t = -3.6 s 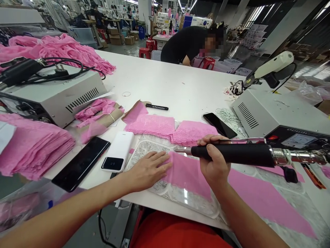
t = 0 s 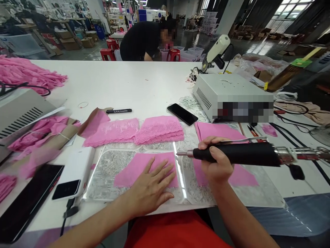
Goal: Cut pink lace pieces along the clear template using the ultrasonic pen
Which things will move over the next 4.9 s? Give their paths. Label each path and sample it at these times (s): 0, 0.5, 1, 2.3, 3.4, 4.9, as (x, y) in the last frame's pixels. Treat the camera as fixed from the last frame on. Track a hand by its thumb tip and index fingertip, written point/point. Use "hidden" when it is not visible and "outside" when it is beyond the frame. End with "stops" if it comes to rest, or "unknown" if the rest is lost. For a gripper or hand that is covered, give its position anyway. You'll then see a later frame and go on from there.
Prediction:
black ultrasonic pen: (238, 154) (231, 154) (237, 156) (204, 144) (185, 142) (158, 142)
left hand: (172, 196)/(176, 175) (175, 207)/(178, 185) (175, 208)/(178, 189) (142, 191)/(146, 179) (133, 195)/(134, 184) (125, 199)/(125, 188)
right hand: (209, 148)/(213, 144) (206, 152)/(209, 148) (210, 155)/(212, 150) (181, 143)/(184, 139) (165, 142)/(168, 139) (142, 142)/(145, 139)

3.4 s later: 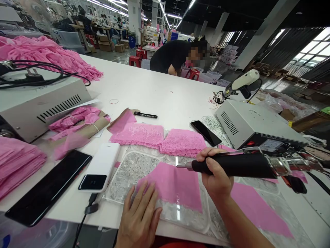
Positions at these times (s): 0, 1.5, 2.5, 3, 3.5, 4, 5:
black ultrasonic pen: (236, 165) (207, 157) (203, 161) (201, 163) (193, 171) (190, 174) (188, 179)
left hand: (157, 205)/(161, 194) (149, 206)/(151, 194) (145, 208)/(148, 198) (145, 209)/(148, 197) (143, 210)/(146, 197) stops
right hand: (208, 158)/(212, 156) (184, 153)/(188, 150) (182, 158)/(184, 155) (180, 159)/(183, 156) (171, 168)/(174, 163) (168, 171)/(171, 166) (164, 174)/(167, 169)

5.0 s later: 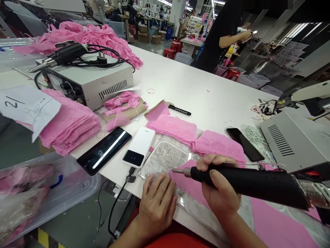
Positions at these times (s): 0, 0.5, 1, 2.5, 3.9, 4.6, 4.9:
black ultrasonic pen: (249, 183) outside outside outside outside outside outside
left hand: (172, 193)/(177, 183) (202, 200)/(211, 199) (275, 241)/(280, 235) (273, 247)/(276, 239) (274, 247)/(279, 243) outside/(276, 230) outside/(275, 230)
right hand: (213, 169)/(218, 165) outside outside outside outside outside outside

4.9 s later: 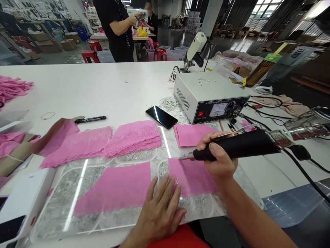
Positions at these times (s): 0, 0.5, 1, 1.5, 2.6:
black ultrasonic pen: (240, 146) (241, 144) (266, 147) (262, 145) (306, 158)
left hand: (184, 206)/(181, 188) (183, 204)/(181, 188) (183, 203)/(181, 189) (183, 203)/(181, 189) (177, 200)/(180, 187)
right hand: (210, 144)/(213, 139) (212, 142)/(216, 139) (232, 142)/(235, 139) (234, 140)/(237, 138) (266, 147)/(270, 144)

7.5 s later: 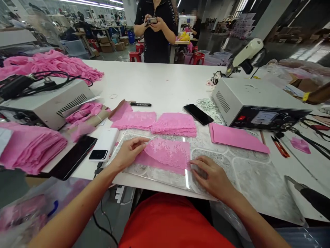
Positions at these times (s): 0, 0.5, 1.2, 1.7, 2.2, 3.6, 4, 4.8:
pink lace panel with lining: (157, 163) hidden hidden (137, 113) hidden hidden hidden hidden
pink lace panel with lining: (168, 152) (162, 157) (161, 156) (136, 110) hidden hidden hidden hidden
sheer pink lace piece: hidden hidden hidden hidden hidden (159, 122) (165, 146) (164, 156)
left hand: (146, 144)/(149, 141) (138, 151)/(145, 147) (134, 159)/(138, 162) (119, 106)/(120, 109) (130, 122)/(132, 125) (155, 113)/(154, 117) (139, 149)/(138, 153) (156, 129)/(155, 128)
right hand: (194, 169)/(189, 164) (186, 172)/(181, 171) (184, 168)/(181, 170) (161, 101)/(162, 104) (168, 119)/(165, 120) (175, 121)/(171, 117) (188, 155)/(180, 155) (175, 128)/(170, 128)

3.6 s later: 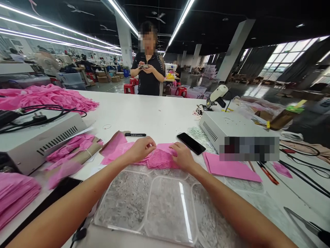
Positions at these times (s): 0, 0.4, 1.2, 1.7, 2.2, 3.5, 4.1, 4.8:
sheer pink lace piece: (157, 155) (166, 184) (165, 198) stops
sheer pink lace piece: hidden hidden (170, 155) (170, 155) (169, 156) (172, 147) (227, 187) (230, 207)
left hand: (154, 147)/(154, 151) (137, 191)/(136, 198) (155, 163)/(153, 162) (155, 159)/(155, 154) (155, 161)/(151, 165) (176, 150)/(170, 154) (201, 185)/(204, 187) (214, 168)/(213, 168)
right hand: (173, 153)/(169, 149) (192, 195)/(183, 195) (174, 161)/(169, 160) (156, 161)/(155, 162) (156, 159)/(157, 163) (173, 139)/(174, 140) (263, 192)/(263, 197) (250, 175)/(247, 176)

